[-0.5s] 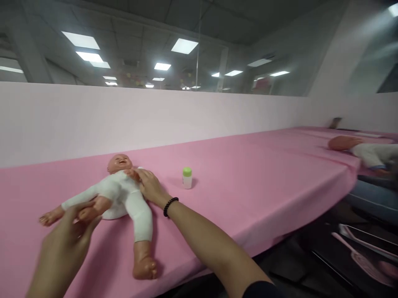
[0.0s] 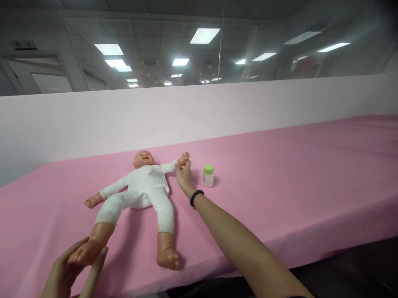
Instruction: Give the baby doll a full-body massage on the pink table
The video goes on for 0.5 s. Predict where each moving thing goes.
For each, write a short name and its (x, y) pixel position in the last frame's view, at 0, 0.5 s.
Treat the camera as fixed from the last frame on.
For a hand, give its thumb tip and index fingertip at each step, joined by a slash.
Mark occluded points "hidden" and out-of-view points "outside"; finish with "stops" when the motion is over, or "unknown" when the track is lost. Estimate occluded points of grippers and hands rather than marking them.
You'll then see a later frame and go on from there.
left hand: (105, 252)/(90, 243) (102, 239)/(84, 233)

